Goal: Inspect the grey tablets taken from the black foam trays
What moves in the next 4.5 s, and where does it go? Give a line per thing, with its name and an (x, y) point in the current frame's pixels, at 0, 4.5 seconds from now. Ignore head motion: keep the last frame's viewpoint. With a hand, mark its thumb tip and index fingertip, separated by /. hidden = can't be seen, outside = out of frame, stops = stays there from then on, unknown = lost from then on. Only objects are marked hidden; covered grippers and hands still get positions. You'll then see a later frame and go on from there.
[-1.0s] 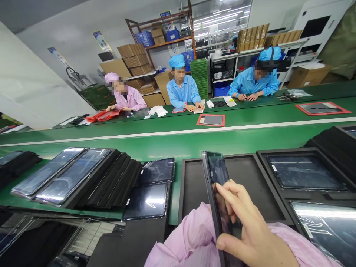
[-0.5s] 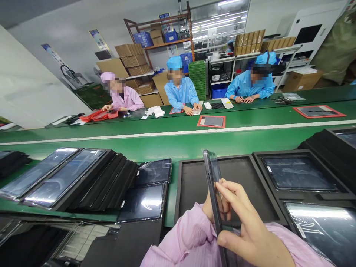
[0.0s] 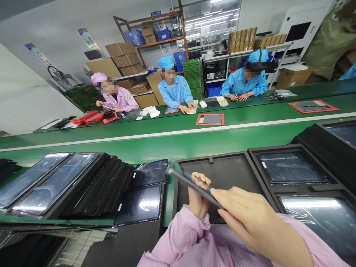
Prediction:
left hand: (197, 173)/(199, 178) (190, 178)/(205, 188)
right hand: (225, 204)/(209, 195) (233, 204)/(210, 191)

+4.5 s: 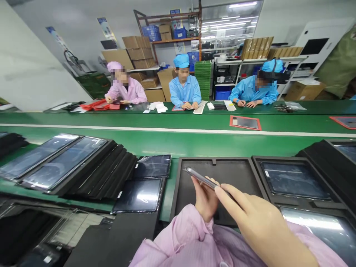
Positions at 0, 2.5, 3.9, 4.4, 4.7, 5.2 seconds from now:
grey tablet: (209, 184) (218, 203) (230, 186) (227, 192) (249, 192) (246, 187)
clear plastic sleeve: hidden hidden (175, 204) (225, 191) (249, 190) (246, 187)
left hand: (194, 175)/(208, 186) (222, 175)/(220, 186) (217, 209)/(219, 188) (209, 203)/(210, 187) (209, 193)/(209, 180) (151, 199)/(149, 195)
right hand: (240, 203)/(217, 188) (222, 234)/(214, 203) (197, 255)/(200, 228) (254, 185)/(249, 177) (256, 191)/(248, 180) (226, 190)/(228, 184)

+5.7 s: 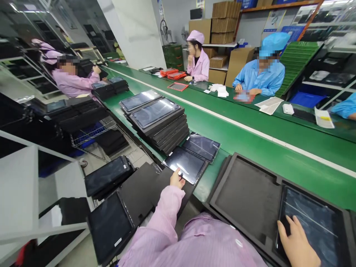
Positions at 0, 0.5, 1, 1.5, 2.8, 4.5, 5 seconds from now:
grey tablet: (185, 164) (183, 169) (252, 188) (235, 189) (236, 186) hidden hidden
clear plastic sleeve: (185, 164) (183, 169) (252, 188) (235, 189) (237, 203) (237, 185) (238, 189)
left hand: (178, 168)/(179, 171) (179, 171)/(176, 170) (251, 166)/(256, 161) (212, 221)/(218, 208) (216, 194)/(215, 192) unknown
right hand: (282, 218)/(285, 215) (286, 217)/(289, 211) (261, 200)/(258, 202) (243, 207)/(245, 211) (247, 228)/(249, 249) (252, 260)/(227, 247) unknown

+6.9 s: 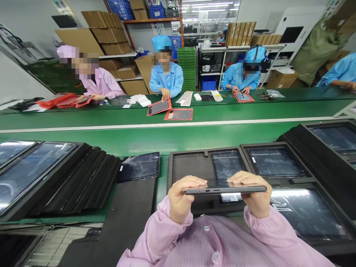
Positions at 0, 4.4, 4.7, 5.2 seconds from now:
grey tablet: (224, 189) (212, 169) (217, 167) (219, 170)
clear plastic sleeve: (224, 185) (210, 169) (214, 167) (218, 170)
left hand: (192, 198)/(199, 187) (199, 162)/(208, 165) (199, 164)/(207, 164) unknown
right hand: (253, 192)/(243, 185) (224, 181)/(212, 153) (227, 172)/(220, 146) unknown

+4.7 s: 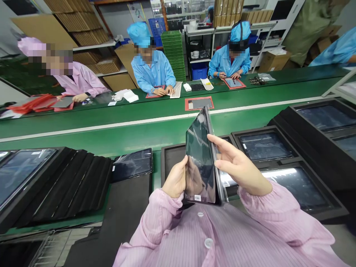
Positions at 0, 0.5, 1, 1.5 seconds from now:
grey tablet: (204, 158) (205, 160) (207, 163) (205, 170)
clear plastic sleeve: (201, 158) (204, 160) (207, 163) (205, 170)

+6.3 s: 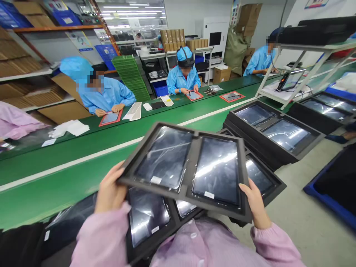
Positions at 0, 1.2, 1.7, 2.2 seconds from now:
grey tablet: (217, 171) (247, 178) (251, 167) (239, 169)
grey tablet: (164, 156) (219, 147) (222, 141) (220, 142)
black foam tray: (189, 165) (234, 164) (237, 155) (228, 156)
clear plastic sleeve: (217, 171) (247, 178) (251, 167) (239, 169)
clear plastic sleeve: (164, 156) (219, 147) (222, 141) (220, 142)
left hand: (133, 158)/(136, 151) (198, 149)/(193, 150) (202, 143)/(196, 144) (153, 202)/(154, 197)

